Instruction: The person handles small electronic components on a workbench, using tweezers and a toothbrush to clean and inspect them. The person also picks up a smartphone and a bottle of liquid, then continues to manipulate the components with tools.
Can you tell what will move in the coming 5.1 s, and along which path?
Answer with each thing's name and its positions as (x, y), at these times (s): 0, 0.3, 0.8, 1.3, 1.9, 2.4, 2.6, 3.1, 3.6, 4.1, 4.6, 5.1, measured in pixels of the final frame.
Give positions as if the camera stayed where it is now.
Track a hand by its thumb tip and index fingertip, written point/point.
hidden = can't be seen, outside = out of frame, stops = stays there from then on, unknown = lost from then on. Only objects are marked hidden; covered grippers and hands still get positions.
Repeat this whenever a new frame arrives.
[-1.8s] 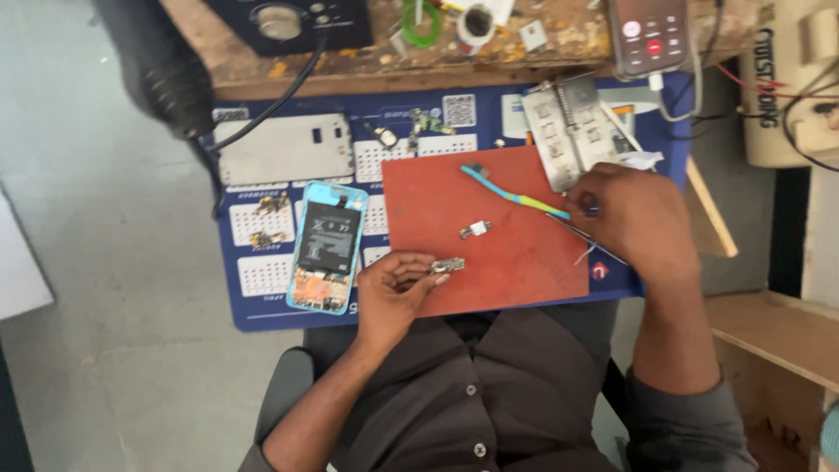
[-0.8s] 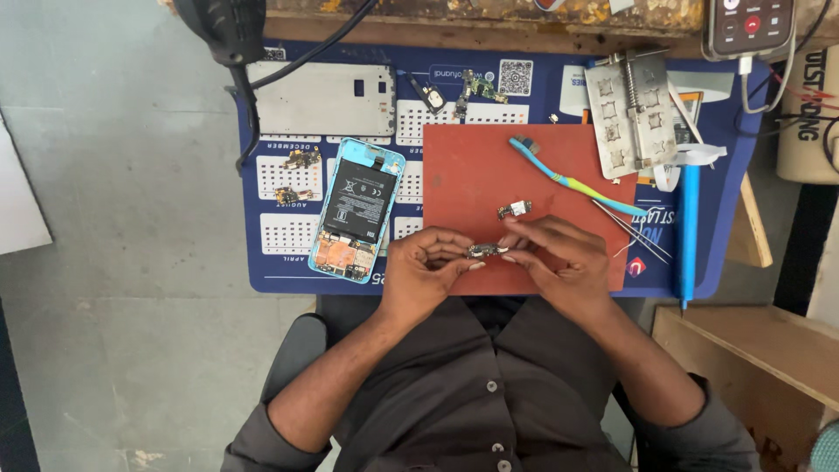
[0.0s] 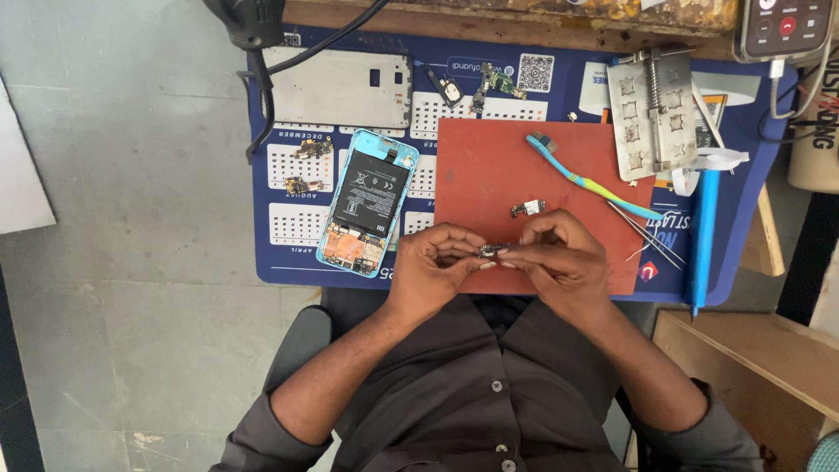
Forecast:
right hand: (513, 256)/(503, 250) (506, 258)/(500, 248) (503, 264)/(500, 245) (502, 264)/(501, 246) (502, 264)/(500, 248) (502, 263)/(501, 247) (502, 264)/(500, 247) (503, 262)/(499, 248) (507, 263)/(507, 248) (631, 179)/(635, 162) (620, 185)/(622, 169) (631, 192)/(637, 174)

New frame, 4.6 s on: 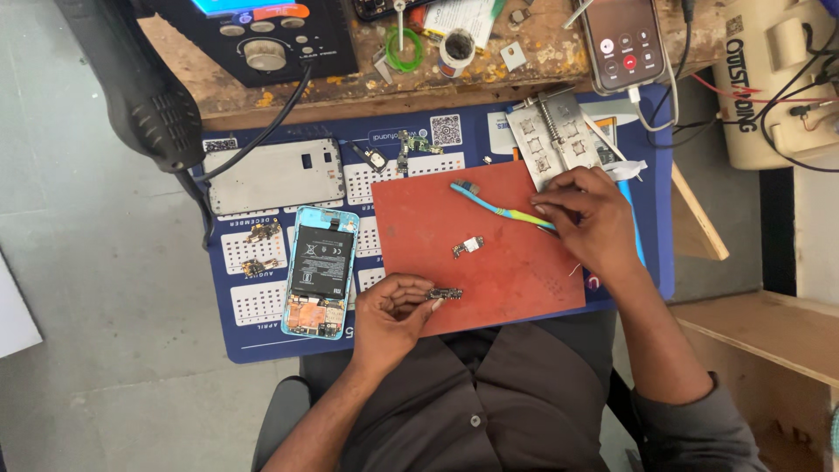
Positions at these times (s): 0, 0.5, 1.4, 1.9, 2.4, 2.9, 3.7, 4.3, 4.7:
small dark circuit board: (443, 294) (443, 293) (446, 292) (446, 297) (459, 260) (465, 264) (434, 271) stops
small circuit board with white label: (468, 245) (468, 245) (468, 245) (468, 245) (468, 245) (468, 245) (443, 267) hidden hidden
metal tweezers: hidden hidden (551, 241) (565, 250) (541, 239) (519, 229) (608, 196) (574, 216) (548, 230)
left hand: (435, 302)/(429, 287) (435, 303)/(429, 288) (435, 306)/(431, 292) (435, 307)/(430, 297) (437, 299)/(433, 296) (469, 275)/(463, 266) (438, 282)/(436, 273) (437, 278)/(431, 263) (434, 278)/(431, 260)
right hand: (541, 210)/(537, 196) (549, 215)/(548, 199) (567, 248)/(571, 247) (559, 251)/(564, 227) (520, 244)/(526, 208) (528, 247)/(515, 227) (603, 202)/(608, 191) (570, 219)/(568, 203) (547, 236)/(551, 218)

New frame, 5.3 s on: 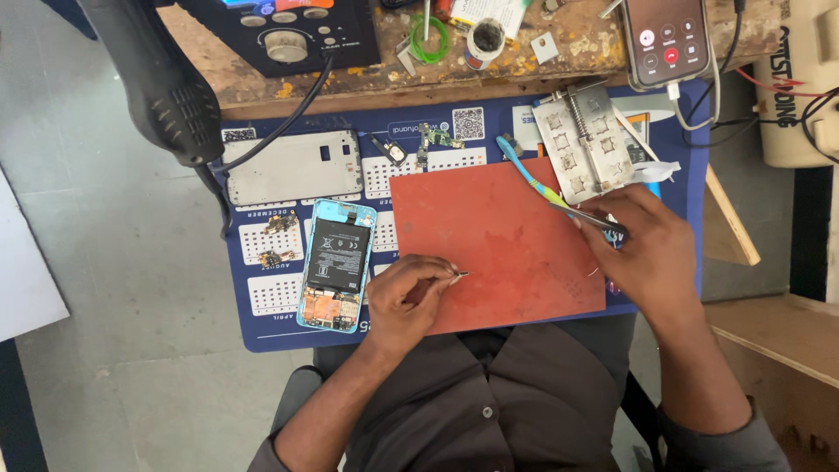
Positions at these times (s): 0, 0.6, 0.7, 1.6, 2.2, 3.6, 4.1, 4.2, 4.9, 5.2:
small dark circuit board: (455, 275) (464, 273) (464, 272) (455, 264) (453, 265) (442, 261) stops
blue and green toothbrush: (548, 194) (548, 194) (548, 194) (548, 194) (548, 194) (548, 194) (548, 195) (547, 195) (603, 165) (602, 166)
metal tweezers: (587, 218) (557, 225) (554, 219) (515, 223) stops
left hand: (450, 276)/(447, 272) (454, 276)/(453, 276) (454, 276)/(454, 276) (456, 272)/(456, 263) (457, 268)/(458, 257) (449, 265)/(452, 252) (447, 266)/(445, 255) stops
right hand: (583, 222)/(586, 206) (548, 239)/(555, 232) (542, 238)/(557, 232) (522, 241)/(528, 229) (563, 457)/(551, 421) (628, 177)/(642, 204) (552, 208)/(562, 190) (550, 210)/(560, 196) (590, 213)/(589, 201) (578, 220)/(591, 203)

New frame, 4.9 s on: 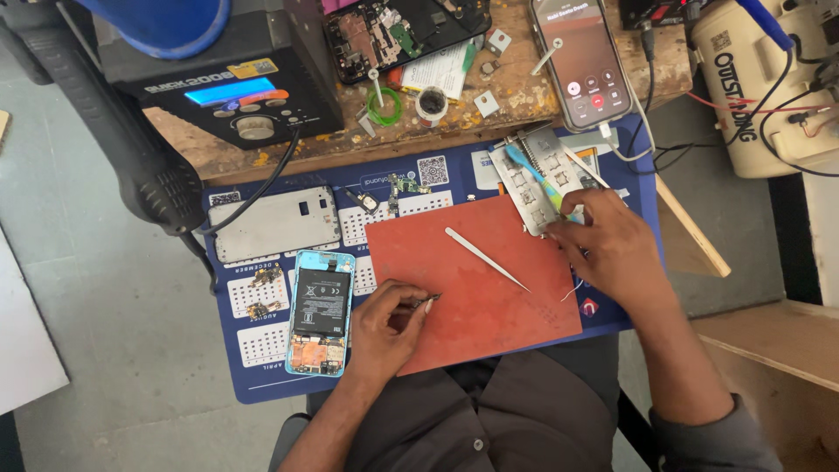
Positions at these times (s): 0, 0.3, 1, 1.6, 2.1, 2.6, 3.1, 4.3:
metal tweezers: (486, 258) (486, 258) (486, 258) (486, 258) (486, 258) (486, 258) (483, 258) (496, 236)
right hand: (553, 240)/(550, 229) (543, 248)/(552, 231) (544, 244)/(552, 238) (546, 223)/(548, 213) (523, 244)/(519, 241) (556, 220)/(547, 209) (494, 278)/(502, 264) (507, 250)/(507, 229)

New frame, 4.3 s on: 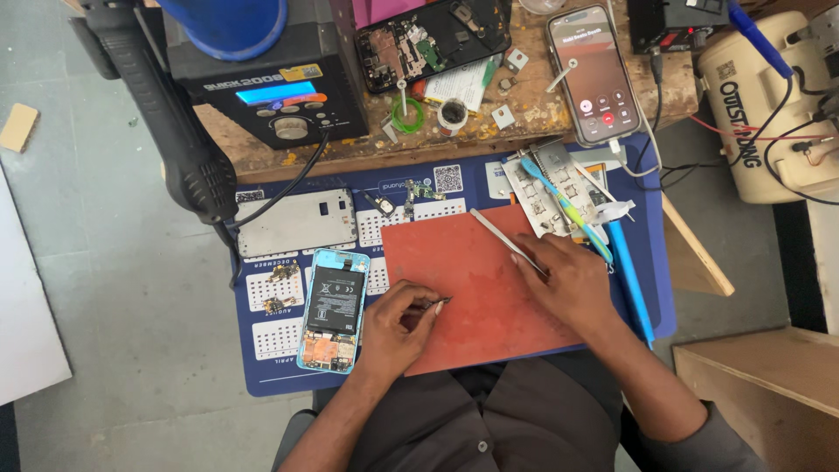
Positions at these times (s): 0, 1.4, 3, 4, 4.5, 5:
small dark circuit board: (435, 302) (441, 302) (443, 298) (363, 295) (243, 316) (231, 358)
clear plastic bottle with white cap: (543, 4) (543, 4) (543, 4) outside (359, 355) (333, 377)
left hand: (437, 305)/(435, 295) (436, 306)/(445, 290) (444, 311)/(441, 287) (360, 299)/(353, 291) (244, 327)/(229, 309) (247, 369)/(219, 363)
right hand: (518, 257)/(518, 237) (526, 262)/(520, 226) (524, 258)/(522, 215) outside (331, 374)/(300, 320) (290, 398)/(255, 343)

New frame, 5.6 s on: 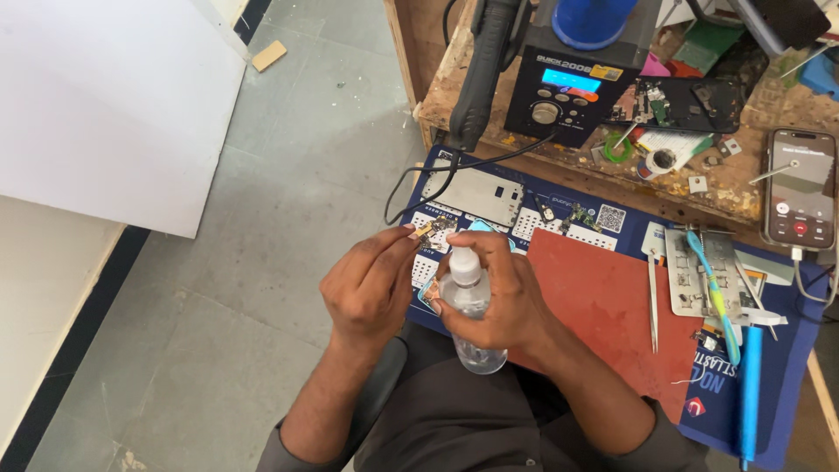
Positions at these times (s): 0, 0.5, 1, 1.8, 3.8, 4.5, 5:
small dark circuit board: (431, 229) (440, 230) (438, 238) (440, 236) (523, 278) (558, 306) (576, 353)
left hand: (413, 240)/(410, 236) (422, 242)/(419, 241) (436, 251)/(426, 238) (431, 255)/(428, 233) (511, 278)/(527, 268) (549, 320)/(562, 299) (571, 356)/(574, 349)
right hand: (436, 300)/(455, 237) (432, 317)/(450, 252) (439, 307)/(461, 246) (455, 304)/(484, 239) (814, 213)/outside (653, 337)/(673, 327) (649, 344)/(658, 343)

